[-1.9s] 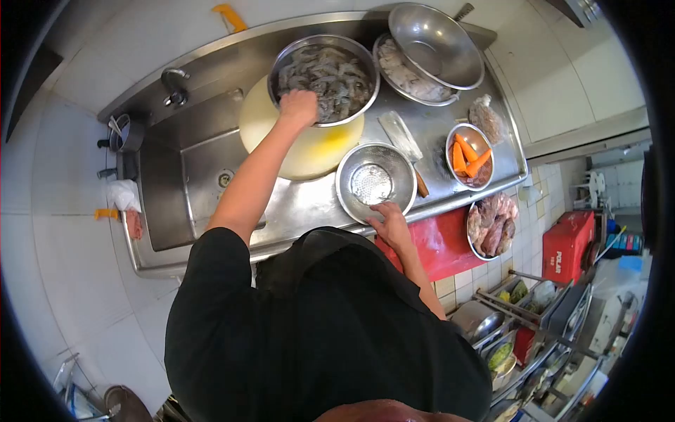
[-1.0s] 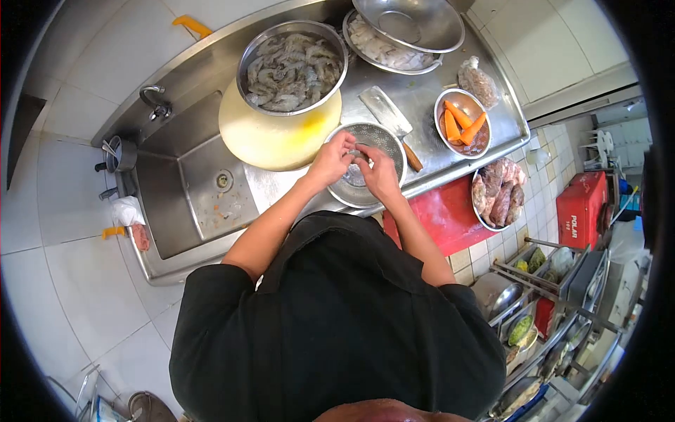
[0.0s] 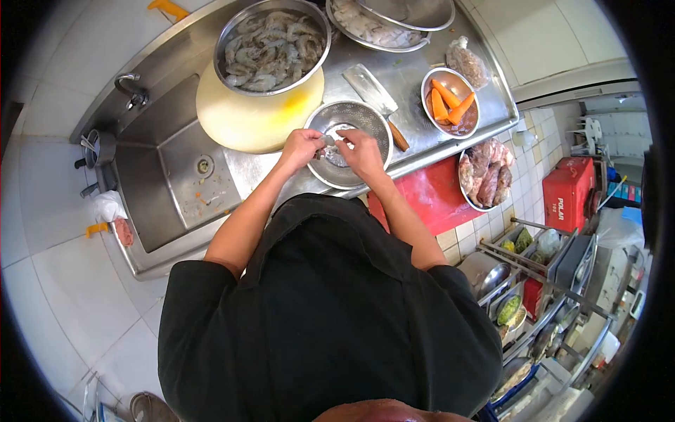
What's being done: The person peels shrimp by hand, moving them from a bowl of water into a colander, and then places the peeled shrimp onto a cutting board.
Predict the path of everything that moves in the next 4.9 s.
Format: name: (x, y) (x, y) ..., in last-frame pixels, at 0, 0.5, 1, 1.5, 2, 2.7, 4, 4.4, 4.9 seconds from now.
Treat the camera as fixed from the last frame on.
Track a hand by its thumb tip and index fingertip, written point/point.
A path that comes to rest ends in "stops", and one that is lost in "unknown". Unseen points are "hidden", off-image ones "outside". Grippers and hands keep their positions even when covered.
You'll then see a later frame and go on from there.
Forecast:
raw grey shrimp: (328, 140) (329, 144) (331, 144) (334, 147) (329, 139) (324, 134) (336, 150) (342, 153) (334, 143)
left hand: (323, 142)/(327, 142) (324, 143)/(328, 141) (326, 144)/(331, 143) (328, 143)/(333, 139) (323, 135)/(326, 132) (317, 131)/(319, 128) (338, 155)/(340, 146) (338, 158)/(344, 147) (338, 149)/(335, 142)
right hand: (339, 143)/(339, 133) (339, 144)/(337, 139) (339, 145)/(339, 143) (340, 146)/(337, 148) (345, 144)/(345, 141) (348, 155)/(348, 153) (342, 150)/(341, 154) (361, 146)/(364, 147) (339, 148)/(337, 150)

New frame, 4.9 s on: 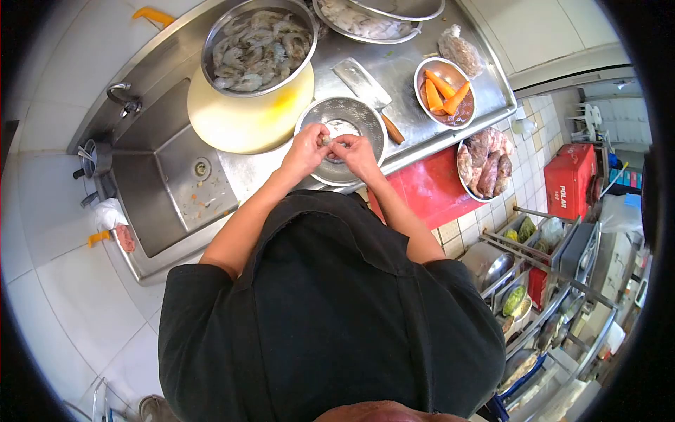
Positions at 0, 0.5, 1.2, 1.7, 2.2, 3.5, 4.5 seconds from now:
raw grey shrimp: (326, 140) (326, 144) (321, 141) (317, 141) (299, 145) (283, 138) (250, 126)
left hand: (330, 146)/(326, 138) (325, 148)/(320, 132) (317, 148)/(319, 132) (313, 143)/(311, 134) (294, 145)/(291, 137) (278, 137)/(276, 128) (251, 98)/(250, 85)
right hand: (331, 145)/(329, 146) (349, 139)/(348, 142) (343, 144)/(343, 139) (324, 149)/(324, 148) (323, 157)/(328, 161) (319, 136)/(318, 133) (341, 147)/(341, 141)

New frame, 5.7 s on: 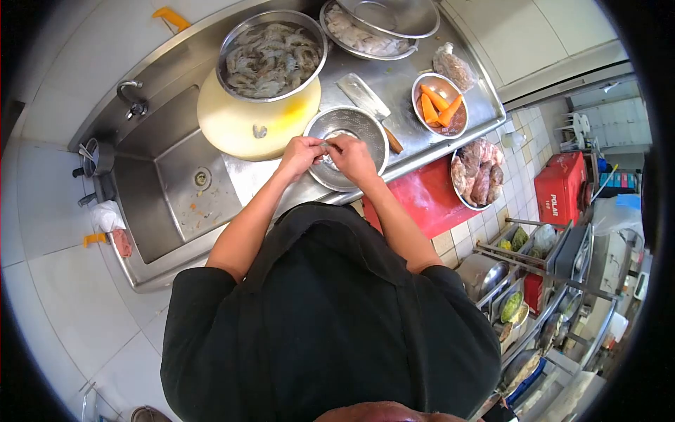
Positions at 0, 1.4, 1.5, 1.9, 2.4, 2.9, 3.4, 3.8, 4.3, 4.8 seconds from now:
raw grey shrimp: (326, 148) (327, 141) (339, 138) (344, 138) (334, 152) (332, 155) (262, 132) (253, 129) (242, 126) (232, 123)
left hand: (326, 149)/(328, 146) (329, 134)/(328, 129) (334, 140)/(331, 137) (343, 145)/(344, 129) (337, 157)/(340, 147) (331, 164)/(333, 148) (263, 137)/(263, 126) (269, 91)/(274, 83) (260, 95)/(262, 92) (295, 101)/(300, 92)
right hand: (330, 148)/(329, 142) (356, 154)/(360, 149) (350, 147)/(353, 142) (347, 140)/(348, 137) (342, 149)/(344, 153) (354, 145)/(353, 144) (358, 154)/(356, 152) (352, 166)/(347, 166) (350, 166)/(345, 165) (335, 134)/(329, 137)

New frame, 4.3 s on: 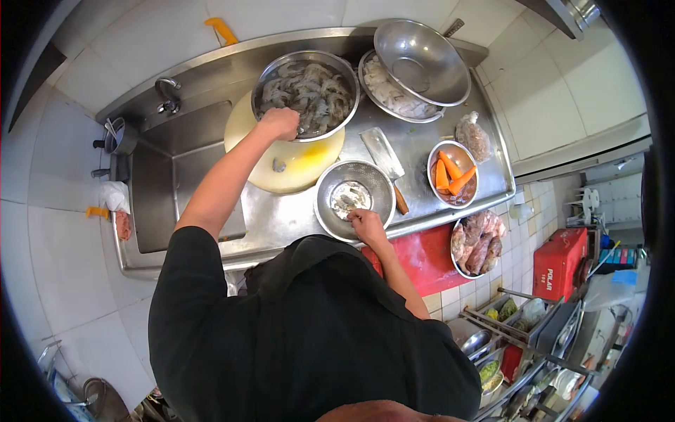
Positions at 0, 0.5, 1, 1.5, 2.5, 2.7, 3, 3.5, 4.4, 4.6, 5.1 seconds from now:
raw grey shrimp: hidden (322, 144) (353, 187) (346, 193) (343, 193) (344, 194) (344, 187) (347, 192) (352, 195) (352, 201) (348, 191)
left hand: (287, 132)/(290, 129) (318, 150)/(324, 142) (349, 189)/(352, 180) (340, 189)/(340, 187) (340, 190)/(341, 192) (340, 190)/(342, 191) (338, 185)/(341, 182) (340, 188)/(343, 185) (345, 196)/(347, 196) (343, 201)/(344, 201) (344, 193)/(346, 190)
right hand: (355, 218)/(350, 216) (348, 188)/(341, 189) (352, 194)/(348, 196) (352, 204)/(356, 200) (347, 193)/(348, 186) (350, 191)/(350, 189) (351, 191)/(345, 186) (353, 199)/(346, 189) (354, 200)/(351, 190) (350, 205)/(347, 202) (352, 196)/(352, 188)

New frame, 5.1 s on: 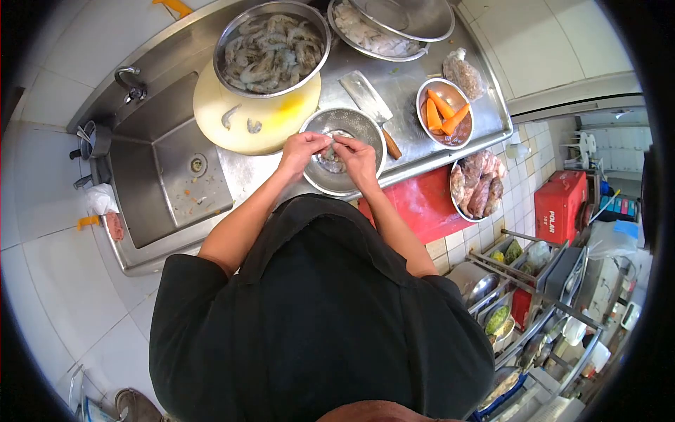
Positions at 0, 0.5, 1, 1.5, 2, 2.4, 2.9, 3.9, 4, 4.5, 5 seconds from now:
raw grey shrimp: (331, 141) (332, 143) (329, 149) (332, 154) (327, 153) (325, 157) (317, 154) (251, 127) (246, 122) stops
left hand: (328, 144)/(330, 140) (332, 151)/(332, 141) (332, 158)/(333, 147) (326, 164)/(331, 152) (317, 161)/(325, 152) (315, 162)/(323, 156) (311, 157)/(317, 151) (249, 136)/(244, 126) (240, 123)/(231, 112) (250, 80)/(245, 76) (294, 90)/(290, 78)
right hand: (336, 146)/(335, 138) (337, 142)/(336, 142) (335, 146)/(336, 148) (348, 144)/(350, 144) (335, 156)/(330, 144) (337, 156)/(334, 151) (345, 147)/(350, 143) (354, 159)/(348, 154) (351, 160)/(348, 161) (344, 166)/(346, 163) (345, 136)/(347, 128)

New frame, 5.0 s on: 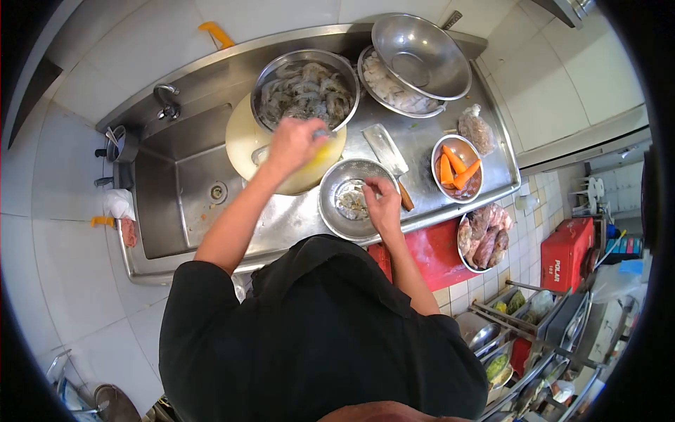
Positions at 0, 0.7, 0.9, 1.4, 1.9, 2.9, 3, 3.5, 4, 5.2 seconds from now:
raw grey shrimp: (323, 133) (353, 191) (349, 196) (347, 190) (348, 190) (347, 191) (347, 194) (338, 194) (323, 201) hidden
left hand: (325, 141)/(323, 129) (349, 189)/(349, 190) (345, 189)/(346, 192) (347, 194)/(349, 192) (345, 189)/(348, 184) (345, 197)/(348, 187) (345, 200)/(348, 189) (337, 202)/(340, 189) (330, 206)/(331, 193) (328, 127)/(329, 115)
right hand: (366, 187)/(368, 180) (351, 200)/(353, 194) (351, 204)/(350, 197) (352, 193)/(352, 185) (356, 193)/(353, 189) (352, 193)/(350, 195) (351, 194)/(350, 196) (347, 195)/(345, 195) (381, 186)/(381, 188) (364, 193)/(365, 188)

